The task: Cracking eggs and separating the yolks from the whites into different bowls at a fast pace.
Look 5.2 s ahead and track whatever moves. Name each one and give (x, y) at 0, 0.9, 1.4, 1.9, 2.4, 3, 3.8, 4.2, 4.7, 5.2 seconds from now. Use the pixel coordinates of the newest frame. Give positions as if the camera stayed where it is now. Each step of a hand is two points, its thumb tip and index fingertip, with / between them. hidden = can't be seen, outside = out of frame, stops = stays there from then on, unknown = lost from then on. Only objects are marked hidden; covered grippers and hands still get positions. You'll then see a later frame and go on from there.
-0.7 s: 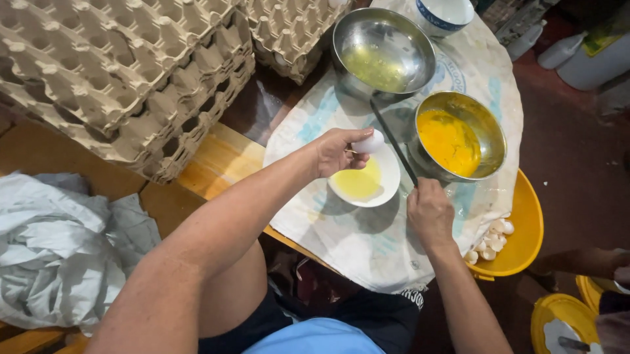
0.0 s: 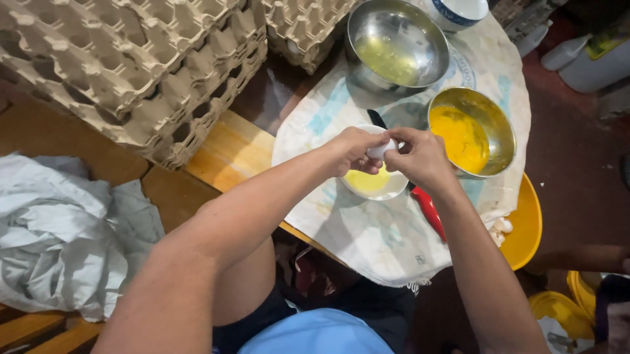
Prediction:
white eggshell half: hidden hidden hidden hidden hidden hidden (407, 139) (421, 131) hidden hidden
egg yolk: hidden hidden hidden hidden hidden (382, 154) (385, 148) (385, 141) (376, 138) (385, 145)
left hand: (392, 133)/(385, 149) (381, 144)/(381, 152) (374, 144)/(380, 158) (381, 148)/(384, 154) (385, 146)/(388, 155) (382, 145)/(383, 155) (373, 136)/(387, 143) (375, 129)/(390, 137) (374, 130)/(382, 141) (379, 135)/(393, 140)
right hand: (386, 154)/(386, 137) (374, 151)/(381, 144) (370, 155)/(375, 148) (375, 158)/(378, 146) (377, 156)/(385, 146) (384, 151)/(388, 145) (412, 137)/(400, 123) (423, 134)/(416, 109) (398, 153)/(399, 135) (595, 155)/(612, 118)

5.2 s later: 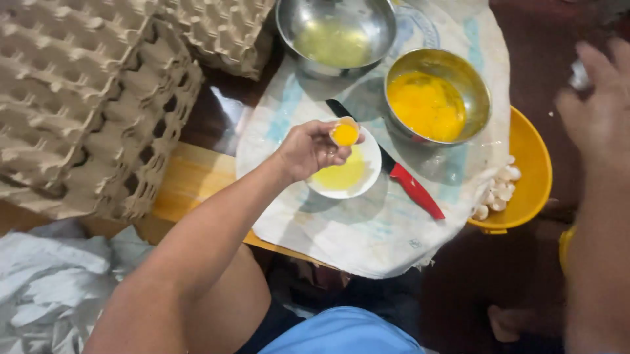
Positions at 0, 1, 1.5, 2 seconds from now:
white egg: (345, 132) (330, 140) (339, 124) (325, 129)
egg yolk: (345, 135) (339, 146) (346, 148) (356, 148)
left hand: (334, 126)/(353, 126) (339, 129)/(343, 131) (348, 122)/(344, 114) (333, 137)/(324, 115)
right hand: (573, 88)/(582, 42) (354, 163)/(340, 140) (350, 158)/(340, 133) (360, 157)/(345, 132)

